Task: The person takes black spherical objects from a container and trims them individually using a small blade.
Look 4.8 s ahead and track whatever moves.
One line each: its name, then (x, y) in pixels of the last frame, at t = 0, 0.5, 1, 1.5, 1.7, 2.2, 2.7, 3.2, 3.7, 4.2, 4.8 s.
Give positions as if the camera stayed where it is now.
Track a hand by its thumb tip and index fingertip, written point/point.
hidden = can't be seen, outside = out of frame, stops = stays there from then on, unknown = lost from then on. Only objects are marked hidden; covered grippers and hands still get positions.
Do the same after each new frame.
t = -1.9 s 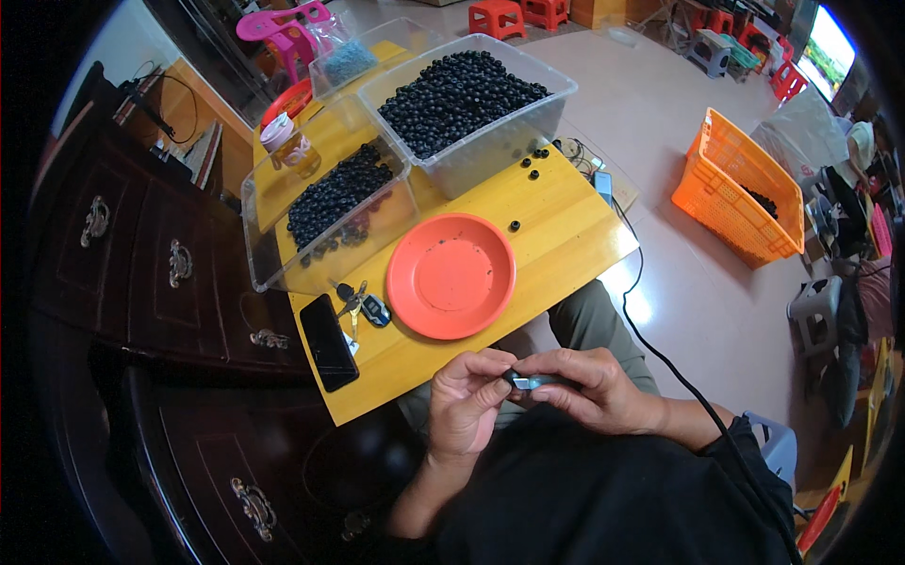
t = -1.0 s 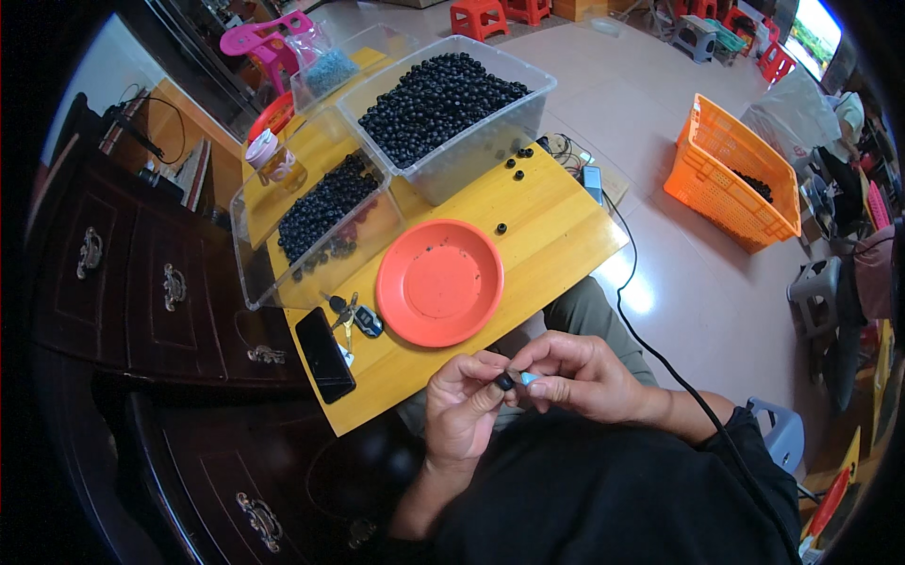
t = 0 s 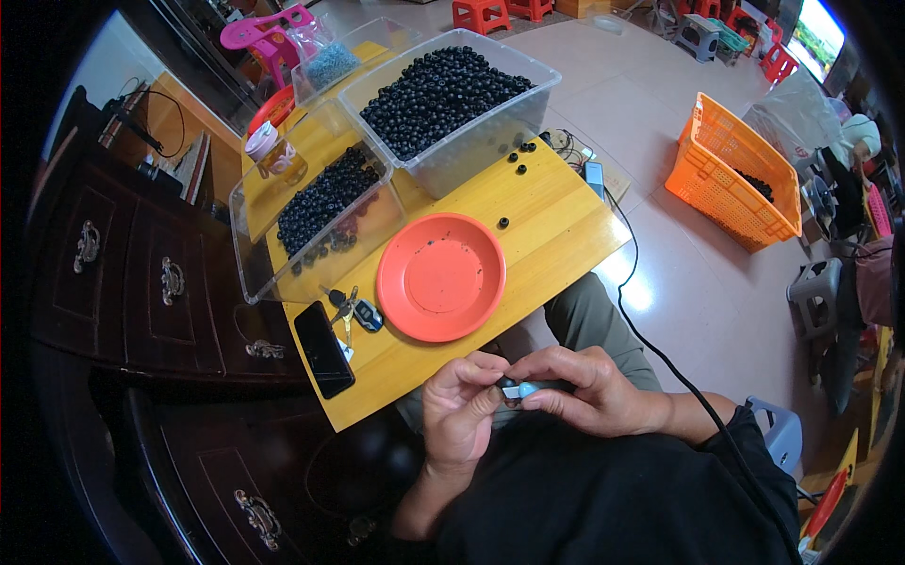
light blue utility knife: (526, 390) (544, 328) (550, 326) (566, 311) (577, 327) (584, 323) (576, 334) (541, 312) (513, 344) (492, 379) (478, 383)
black plastic bead: (506, 384) (301, 279) hidden hidden hidden hidden hidden hidden hidden hidden hidden
black plastic bead: hidden hidden hidden hidden hidden hidden (477, 67) (470, 317) (482, 366) (470, 373) (462, 378)
left hand: (499, 392)/(490, 379) (296, 281)/(296, 266) (473, 98)/(470, 90) (501, 99)/(496, 95) (495, 96)/(492, 94) (501, 101)/(506, 99) (486, 68)/(484, 67) (468, 324)/(471, 307) (486, 370)/(487, 357) (467, 380)/(471, 361) (458, 386)/(463, 364)
right hand: (530, 404)/(518, 377) (539, 329)/(528, 331) (544, 332)/(538, 335) (561, 320)/(560, 326) (572, 334)/(568, 335) (579, 332)/(573, 331) (574, 339)/(569, 341) (537, 325)/(530, 323) (497, 362)/(494, 360) (500, 387)/(486, 367) (487, 394)/(473, 376)

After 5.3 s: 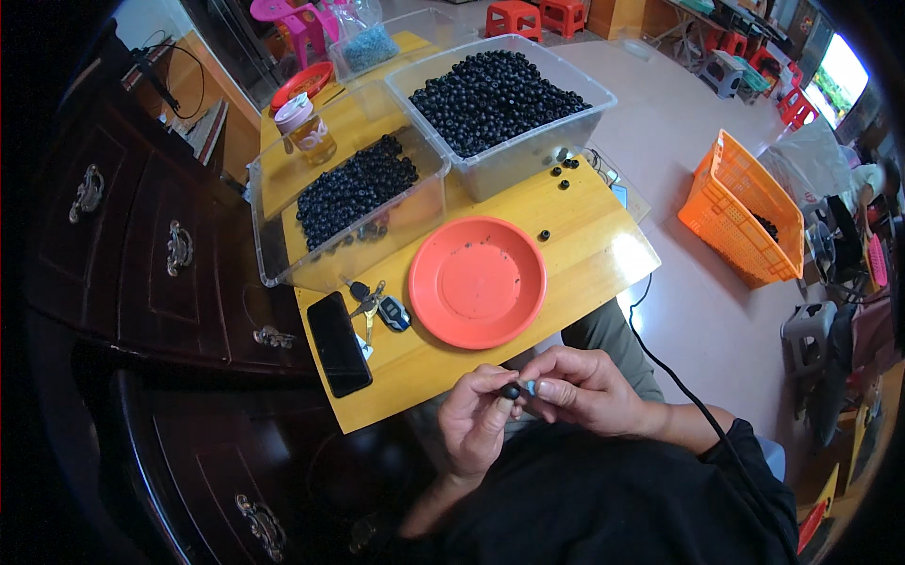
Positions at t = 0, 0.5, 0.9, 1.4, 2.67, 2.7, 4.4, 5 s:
light blue utility knife: (532, 387) (556, 366) (542, 382) (541, 391) (528, 387) (529, 386) (588, 265) (580, 250)
left hand: (510, 398)/(512, 378) (516, 389)/(520, 370) (511, 384)/(514, 362) (514, 392)/(517, 369) (506, 395)/(508, 375) (507, 395)/(509, 375) (537, 120)/(542, 115) (542, 74)/(543, 80)
right hand: (541, 394)/(523, 383) (538, 382)/(533, 376) (548, 392)/(534, 364) (544, 402)/(532, 379) (531, 402)/(519, 380) (532, 401)/(521, 379) (572, 270)/(568, 246) (616, 351)/(614, 336)

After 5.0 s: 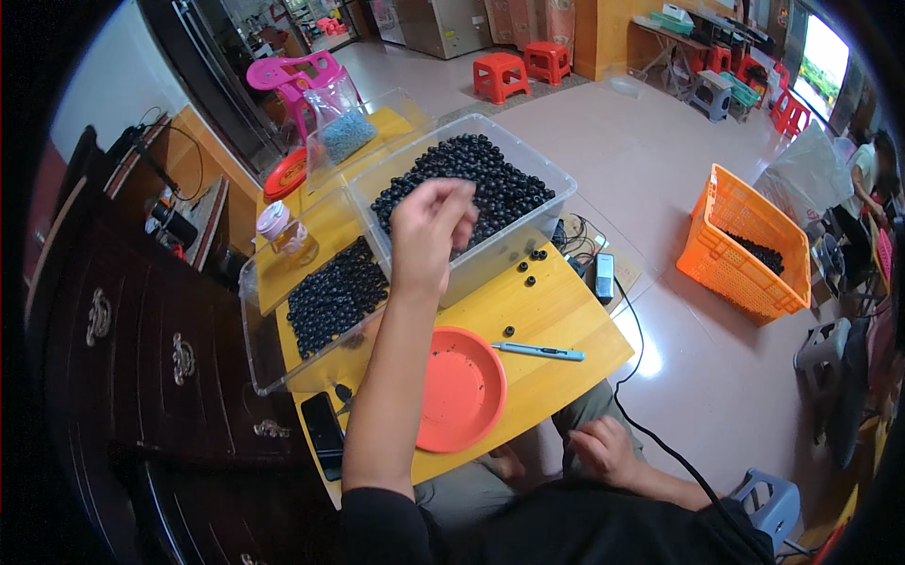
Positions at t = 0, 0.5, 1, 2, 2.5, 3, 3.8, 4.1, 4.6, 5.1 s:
light blue utility knife: (540, 352) (540, 352) (540, 352) (540, 352) (540, 352) (540, 352) (540, 352) (540, 352) (529, 347) (505, 483)
black plastic bead: hidden (430, 488) (485, 500) (471, 508) (477, 503) (472, 502) (476, 498) (467, 498) (454, 501) (468, 491)
left hand: (468, 193)/(473, 197) (417, 487)/(431, 487) (476, 498)/(486, 499) (461, 504)/(474, 507) (467, 502)/(479, 503) (464, 500)/(475, 501) (471, 502)/(479, 492) (463, 506)/(466, 494) (445, 505)/(458, 499) (461, 496)/(472, 486)
right hand: (584, 444)/(579, 432) (655, 494)/(653, 495) (619, 501)/(614, 487) (615, 484)/(619, 475) (628, 517)/(626, 506) (637, 517)/(636, 510) (610, 480)/(612, 473) (544, 401)/(548, 396) (541, 354)/(544, 347) (515, 486)/(520, 482)

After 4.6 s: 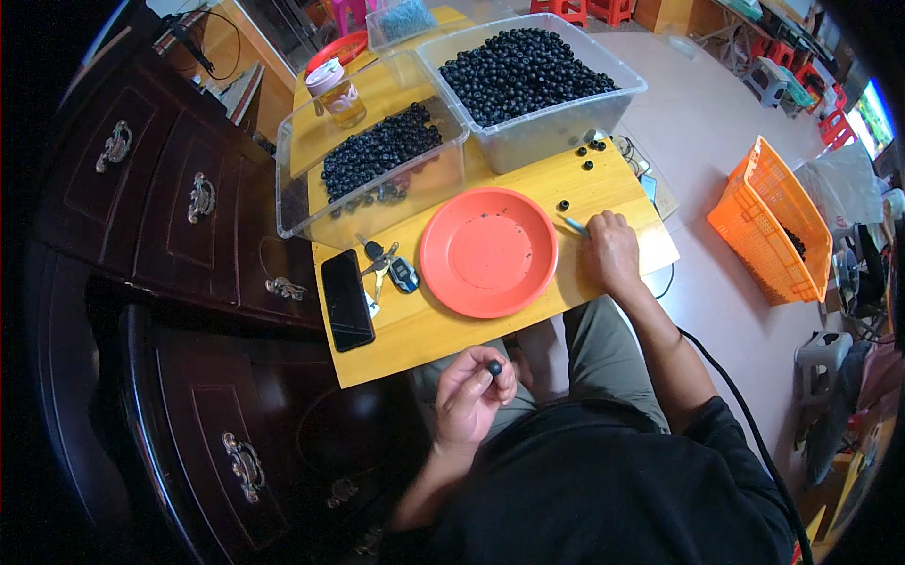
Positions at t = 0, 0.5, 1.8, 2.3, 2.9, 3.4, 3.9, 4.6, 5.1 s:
light blue utility knife: (578, 229) (558, 348) (551, 396) (563, 355) (556, 373) (552, 400) (549, 394) (551, 368) (550, 414)
black plastic bead: (495, 367) (514, 355) (523, 389) (530, 386) (529, 389) (527, 390) (526, 395) (523, 390) (529, 399)
left hand: (486, 370)/(499, 366) (507, 359)/(518, 351) (517, 394)/(528, 376) (522, 392)/(533, 383) (523, 392)/(532, 380) (526, 399)/(522, 383) (528, 404)/(520, 390) (525, 402)/(514, 388) (526, 411)/(516, 395)
right hand: (589, 238)/(593, 232) (568, 353)/(571, 352) (556, 411)/(531, 380) (546, 371)/(537, 354) (555, 390)/(547, 369) (556, 408)/(544, 384) (556, 403)/(540, 385) (537, 385)/(530, 364) (552, 422)/(541, 390)

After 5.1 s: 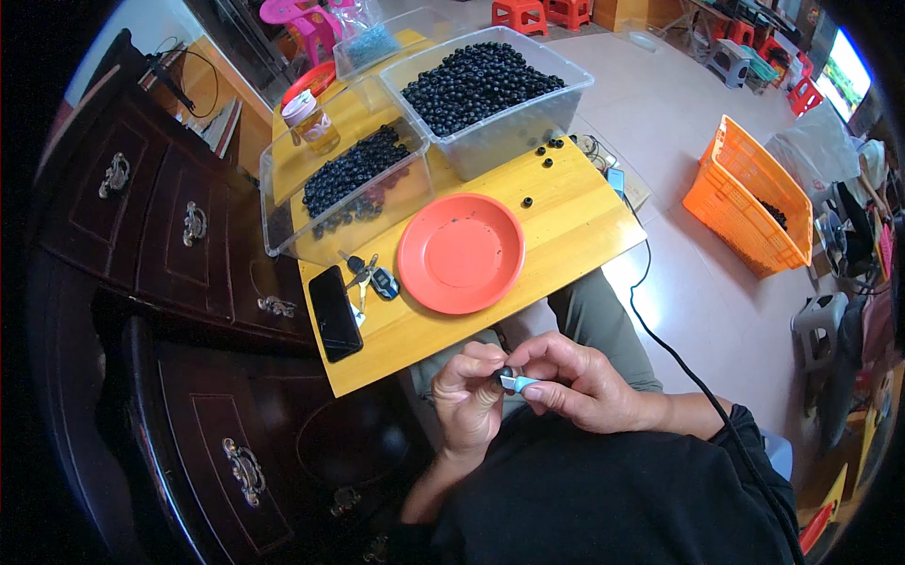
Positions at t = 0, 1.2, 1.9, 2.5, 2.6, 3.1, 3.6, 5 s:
light blue utility knife: (525, 384) (553, 394) (573, 336) (553, 324) (554, 326) (551, 326) (564, 317) (612, 290)
black plastic bead: (505, 374) (528, 384) (550, 358) (530, 320) (531, 319) (530, 325) (352, 190) hidden
left hand: (503, 387)/(493, 372) (531, 396)/(518, 382) (552, 364)/(541, 355) (529, 328)/(519, 317) (531, 328)/(520, 318) (532, 334)/(521, 320) (360, 201)/(343, 187) (540, 77)/(543, 69)
right hand: (528, 393)/(514, 364) (562, 396)/(539, 374) (563, 355)/(561, 341) (559, 328)/(543, 309) (559, 330)/(544, 310) (559, 334)/(541, 314) (556, 325)/(549, 323) (603, 297)/(595, 291)

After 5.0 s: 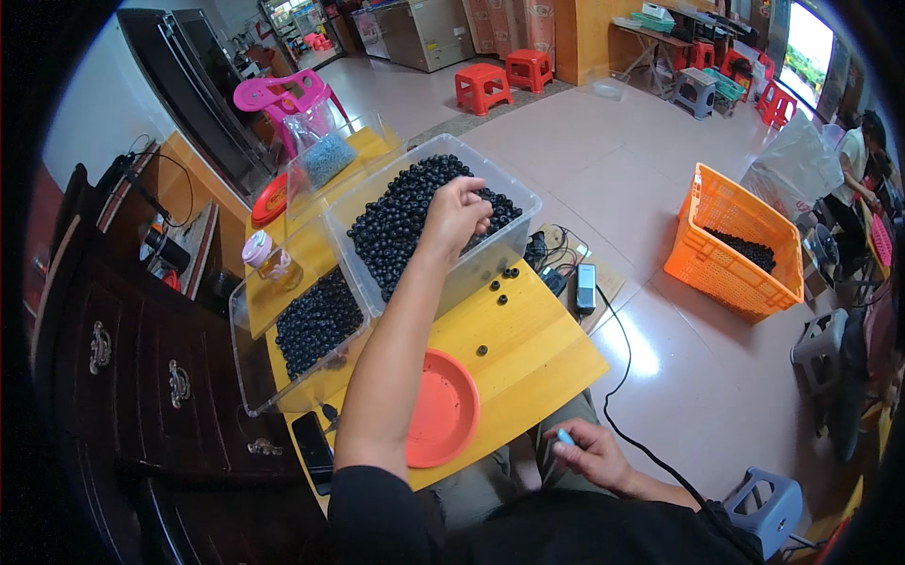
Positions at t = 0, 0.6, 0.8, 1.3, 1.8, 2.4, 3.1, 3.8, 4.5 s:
light blue utility knife: (566, 439) (510, 477) (501, 496) (495, 509) (495, 510) (494, 509) (496, 491) (489, 498) (518, 443)
black plastic bead: (479, 194) (479, 475) (467, 488) (475, 496) (474, 498) (476, 504) (474, 501) (472, 490) (272, 348)
left hand: (481, 212)/(484, 200) (468, 478)/(477, 464) (463, 493)/(464, 481) (467, 503)/(467, 489) (466, 506)/(466, 492) (469, 510)/(464, 502) (468, 505)/(463, 497) (465, 496)/(460, 486) (279, 348)/(270, 335)
right hand: (556, 450)/(549, 441) (514, 487)/(511, 475) (507, 504)/(496, 484) (500, 518)/(486, 496) (500, 520)/(485, 497) (496, 518)/(485, 504) (479, 503)/(471, 480) (492, 507)/(478, 487) (519, 440)/(506, 430)

